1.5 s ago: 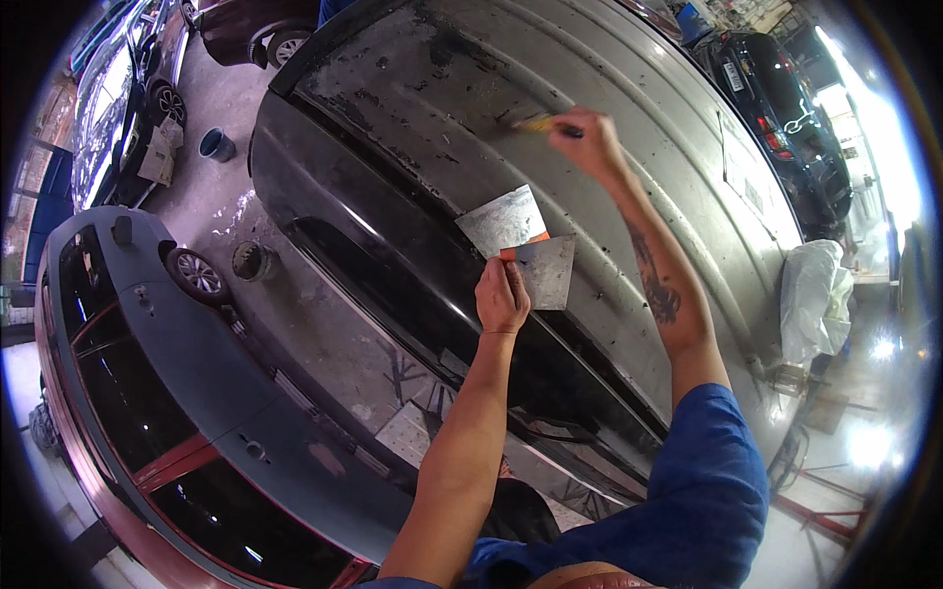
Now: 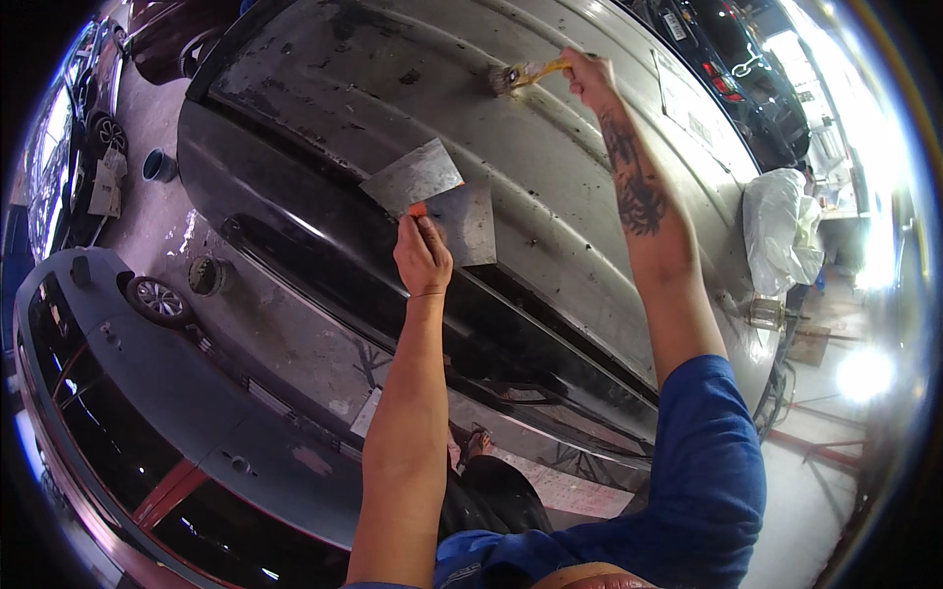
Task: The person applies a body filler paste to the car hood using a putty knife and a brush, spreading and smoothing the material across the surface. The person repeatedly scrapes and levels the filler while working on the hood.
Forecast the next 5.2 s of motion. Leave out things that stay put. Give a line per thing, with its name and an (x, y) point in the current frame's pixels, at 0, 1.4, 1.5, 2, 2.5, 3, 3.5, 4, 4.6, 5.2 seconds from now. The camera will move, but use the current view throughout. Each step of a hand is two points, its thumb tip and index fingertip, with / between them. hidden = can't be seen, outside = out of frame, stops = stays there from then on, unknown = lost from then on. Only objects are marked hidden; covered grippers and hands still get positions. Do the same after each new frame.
yellow-handled paintbrush: (530, 75) (565, 235) (578, 239) (610, 294) (682, 372) (677, 385) (782, 372) (778, 307) (771, 302) (789, 322)
bunch of metal putty scrapers with orange grips: (436, 205) (433, 199) (434, 198) (431, 199) (428, 198) (508, 262) (585, 319) (577, 322) (595, 333) (601, 332)
left hand: (425, 215)/(423, 223) (417, 208)/(415, 213) (415, 207)/(413, 211) (410, 204)/(405, 207) (401, 197)/(394, 191) (481, 273)/(458, 240) (571, 335)/(550, 307) (564, 338)/(549, 315) (585, 347)/(575, 328) (589, 342)/(582, 324)
right hand: (568, 51)/(568, 63) (587, 257)/(582, 245) (594, 254)/(591, 243) (616, 317)/(617, 302) (677, 385)/(681, 374) (672, 402)/(674, 394) (783, 380)/(782, 373) (783, 304)/(780, 308) (787, 308)/(780, 311) (790, 343)/(785, 341)

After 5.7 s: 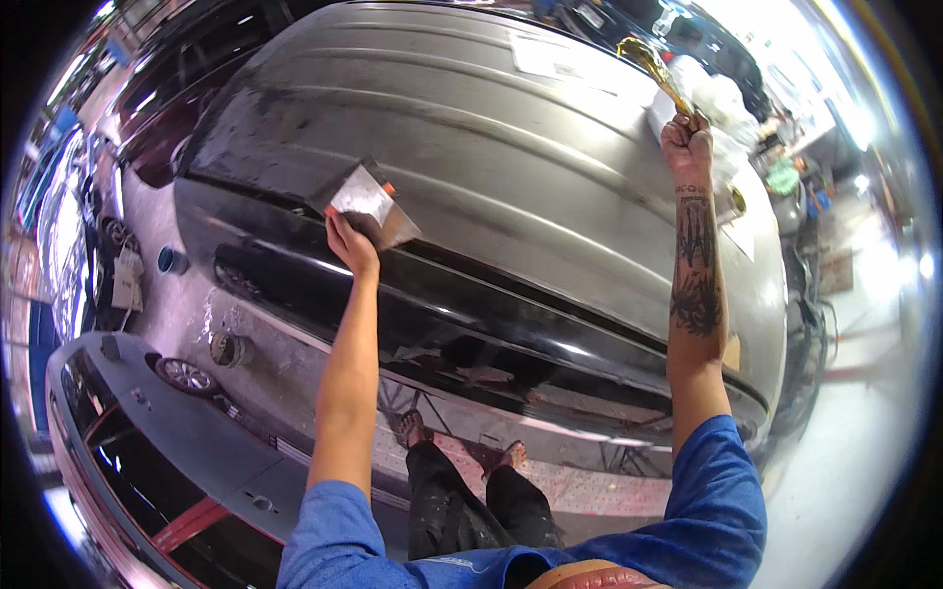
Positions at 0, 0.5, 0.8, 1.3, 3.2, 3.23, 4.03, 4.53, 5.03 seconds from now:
yellow-handled paintbrush: (665, 84) (346, 4) (295, 58) (273, 82) (216, 143) (217, 141) (209, 140) (218, 132) (277, 75)
bunch of metal putty scrapers with orange grips: (365, 206) (296, 189) (293, 185) (300, 184) stops
left hand: (335, 215)/(342, 205) (274, 190)/(283, 187) (279, 190)/(287, 195) (294, 196)/(295, 203) (299, 192)/(299, 198) stops
right hand: (695, 109)/(684, 111) outside/(361, 6) (309, 38)/(312, 47) (274, 82)/(277, 78) (216, 135)/(218, 132) (216, 133)/(218, 130) (212, 120)/(218, 126) (221, 110)/(226, 116) (271, 70)/(279, 64)

